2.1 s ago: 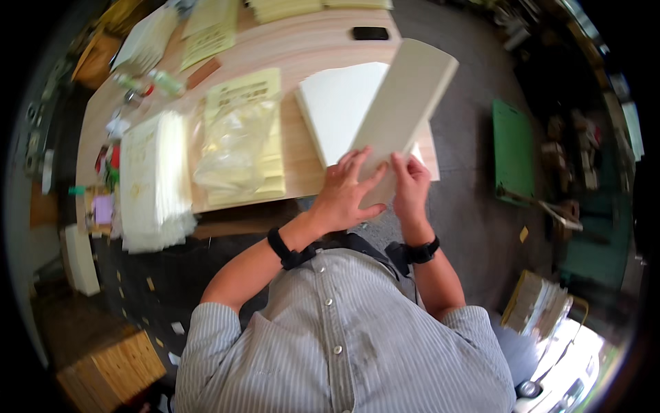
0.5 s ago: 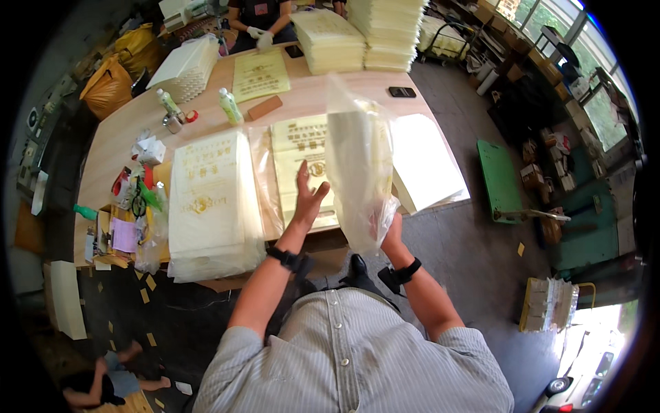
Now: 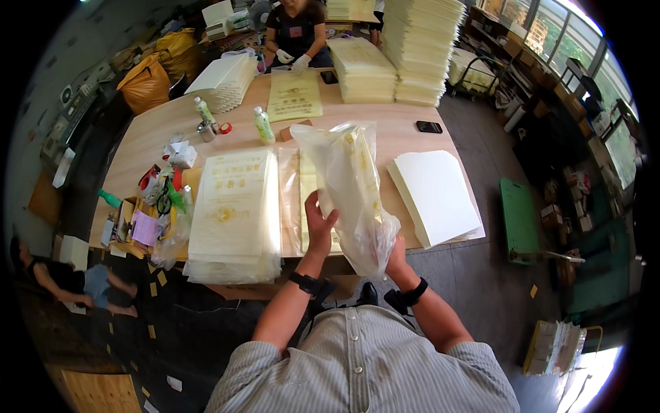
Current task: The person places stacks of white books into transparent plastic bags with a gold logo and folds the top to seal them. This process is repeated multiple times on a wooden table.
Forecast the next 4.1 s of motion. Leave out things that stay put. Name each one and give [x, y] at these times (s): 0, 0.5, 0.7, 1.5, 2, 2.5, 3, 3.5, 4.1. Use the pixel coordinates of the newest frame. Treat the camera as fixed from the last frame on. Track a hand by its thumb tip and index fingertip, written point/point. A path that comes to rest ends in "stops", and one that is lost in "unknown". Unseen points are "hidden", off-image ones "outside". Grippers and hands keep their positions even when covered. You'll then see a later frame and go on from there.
thin white book: [358, 188] [358, 186] [347, 191] [346, 199] [350, 233] [338, 222] [341, 220] stops
clear plastic bag with gold logo: [353, 191] [355, 193] [336, 192] [334, 193] [340, 219] [337, 216] [341, 215] stops
left hand: [339, 211]/[320, 191] [321, 212]/[312, 192] [306, 209]/[297, 179] [339, 216]/[315, 187] [339, 242]/[343, 241] [313, 242]/[329, 235] [323, 255]/[319, 244] [316, 249]/[317, 242] [311, 228]/[313, 229]
right hand: [366, 243]/[368, 230] [370, 241]/[370, 230] [365, 251]/[366, 239] [363, 250]/[363, 240] [356, 244]/[363, 240] [349, 237]/[353, 222] [358, 245]/[370, 220] [378, 252]/[381, 238] [389, 213]/[391, 212]

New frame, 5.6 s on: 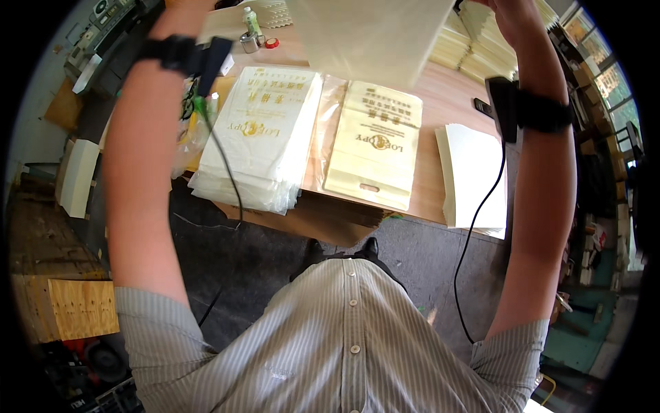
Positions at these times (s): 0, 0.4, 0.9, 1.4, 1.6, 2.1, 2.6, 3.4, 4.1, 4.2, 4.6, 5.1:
thin white book: [366, 31] [253, 106] [249, 126] [255, 120] stops
clear plastic bag with gold logo: [366, 29] [248, 116] [243, 135] [251, 131] stops
clear plastic bag with gold logo: [375, 142] [375, 142] [375, 142] [375, 142] [375, 142] [375, 141] [390, 132] [377, 179] [396, 157] [427, 98] [390, 136] [383, 153]
left hand: outside [179, 141]/[183, 141] [184, 180]/[185, 165] [205, 169]/[193, 153] [276, 195]/[279, 184] [368, 203]/[370, 189] [392, 166]/[384, 165] [370, 188]/[364, 188] [374, 134]/[371, 135] [389, 62]/[388, 57] [353, 108]/[353, 107] [347, 170]/[344, 165]
right hand: outside [271, 176]/[272, 170] [265, 203]/[271, 187] [295, 179]/[307, 153] [383, 201]/[384, 196] [391, 191]/[392, 191] [397, 181]/[394, 183] [404, 205]/[403, 199] [438, 153]/[441, 156] [476, 86]/[478, 86] [446, 127]/[441, 121] [417, 186]/[414, 176]

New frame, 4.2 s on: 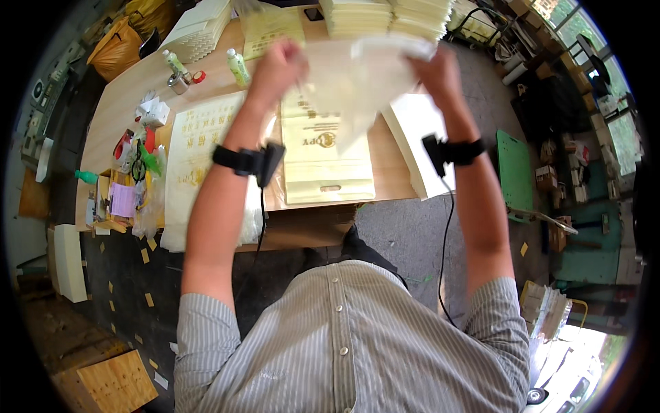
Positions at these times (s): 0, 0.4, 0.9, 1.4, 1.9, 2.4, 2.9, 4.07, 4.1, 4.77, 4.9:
clear plastic bag with gold logo: [359, 83] [337, 130] [335, 149] [342, 148] [338, 168] [335, 136] [332, 146] stops
thin white book: [423, 129] [423, 129] [423, 129] [423, 129] [423, 129] [423, 129] [423, 129] [437, 172] [439, 172] [473, 127] [470, 118]
left hand: [305, 62]/[303, 57] [289, 117]/[289, 116] [304, 178]/[299, 174] [346, 169]/[345, 154] [307, 188]/[307, 177] [316, 173]/[318, 153] [411, 196]/[416, 189] [410, 196]/[405, 182] [411, 197]/[406, 183] [448, 191]/[448, 155] [448, 198]/[453, 164]
right hand: [404, 54]/[407, 53] [391, 103]/[384, 99] [379, 171]/[373, 162] [357, 176]/[363, 159] [379, 185]/[374, 167] [360, 175]/[367, 156] [435, 201]/[433, 186] [475, 194]/[471, 194] [474, 196]/[468, 198] [472, 166]/[466, 152] [463, 163]/[463, 145]

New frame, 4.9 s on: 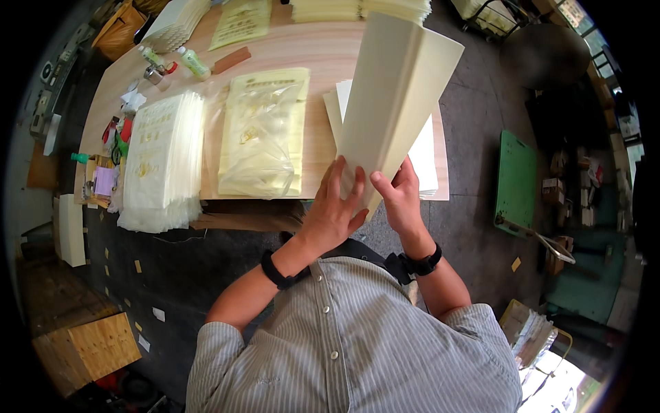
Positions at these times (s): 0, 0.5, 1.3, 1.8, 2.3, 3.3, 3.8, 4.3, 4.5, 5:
clear plastic bag with gold logo: [258, 139] [262, 137] [277, 138] [281, 130] [287, 138] [264, 158] [267, 161] [255, 150] [244, 125] [233, 124]
thin white book: [392, 108] [356, 176] [287, 154] [261, 156] [275, 157] [256, 165] [258, 168] [244, 153] [230, 138] [221, 141]
left hand: [361, 210]/[362, 169] [249, 186]/[235, 167] [274, 248]/[280, 239] [240, 177]/[253, 153] [253, 202]/[263, 185] [225, 182]/[247, 173] [217, 199]/[227, 193] [194, 170]/[203, 167] [161, 135]/[172, 136] [144, 111]/[151, 115]
right hand: [373, 169]/[382, 145] [358, 225]/[364, 206] [281, 195]/[284, 190] [266, 185]/[270, 172] [289, 165]/[288, 159] [298, 187]/[299, 186] [292, 200]/[299, 189] [295, 144]/[290, 143] [264, 74]/[263, 74] [259, 61]/[279, 76]

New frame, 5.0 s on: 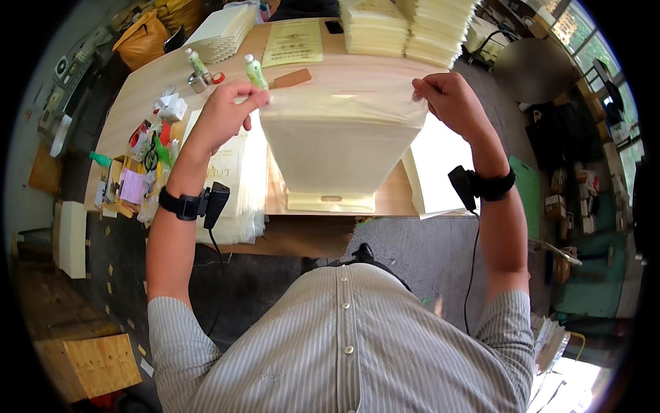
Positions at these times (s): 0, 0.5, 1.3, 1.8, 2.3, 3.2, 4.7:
clear plastic bag with gold logo: [338, 134] [262, 16] [205, 175] [203, 177] [204, 172] [210, 173] [211, 166]
thin white book: [338, 147] [267, 19] [207, 165] [205, 166] [206, 161] [212, 161] [213, 153]
left hand: [266, 95]/[264, 104] [129, 14]/[140, 15] [175, 210]/[175, 207] [169, 224]/[165, 210] [165, 208]/[168, 204] [178, 221]/[175, 215] [326, 212]/[324, 203]
right hand: [413, 85]/[419, 100] outside [228, 233]/[236, 233] [229, 221]/[228, 209] [231, 220]/[222, 194] [252, 208]/[258, 191] [352, 211]/[355, 208]

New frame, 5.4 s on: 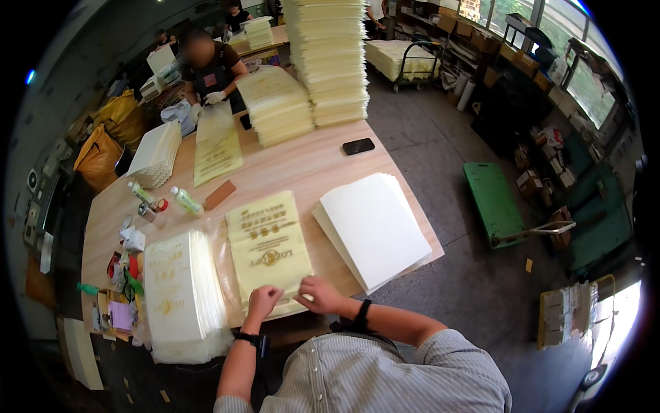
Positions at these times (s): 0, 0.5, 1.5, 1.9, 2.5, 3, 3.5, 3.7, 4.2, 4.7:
clear plastic bag with gold logo: [268, 253] [272, 247] [284, 278] [293, 284] [292, 273] [291, 265] [286, 277] [285, 268] [234, 185] [244, 210]
left hand: [283, 292]/[277, 293] [283, 286]/[279, 281] [237, 283]/[234, 281] [253, 290]/[249, 281] [260, 297]/[261, 279] [273, 294]/[281, 284] [263, 289]/[257, 272] [247, 284]/[245, 270] [170, 255]/[162, 252] [173, 274]/[174, 272]
right hand: [297, 298]/[303, 296] [283, 283]/[280, 284] [332, 270]/[332, 270] [309, 268]/[307, 262] [311, 280]/[310, 266] [316, 262]/[317, 251] [308, 291]/[308, 272] [320, 267]/[319, 252] [294, 199]/[280, 170] [303, 227]/[283, 195]

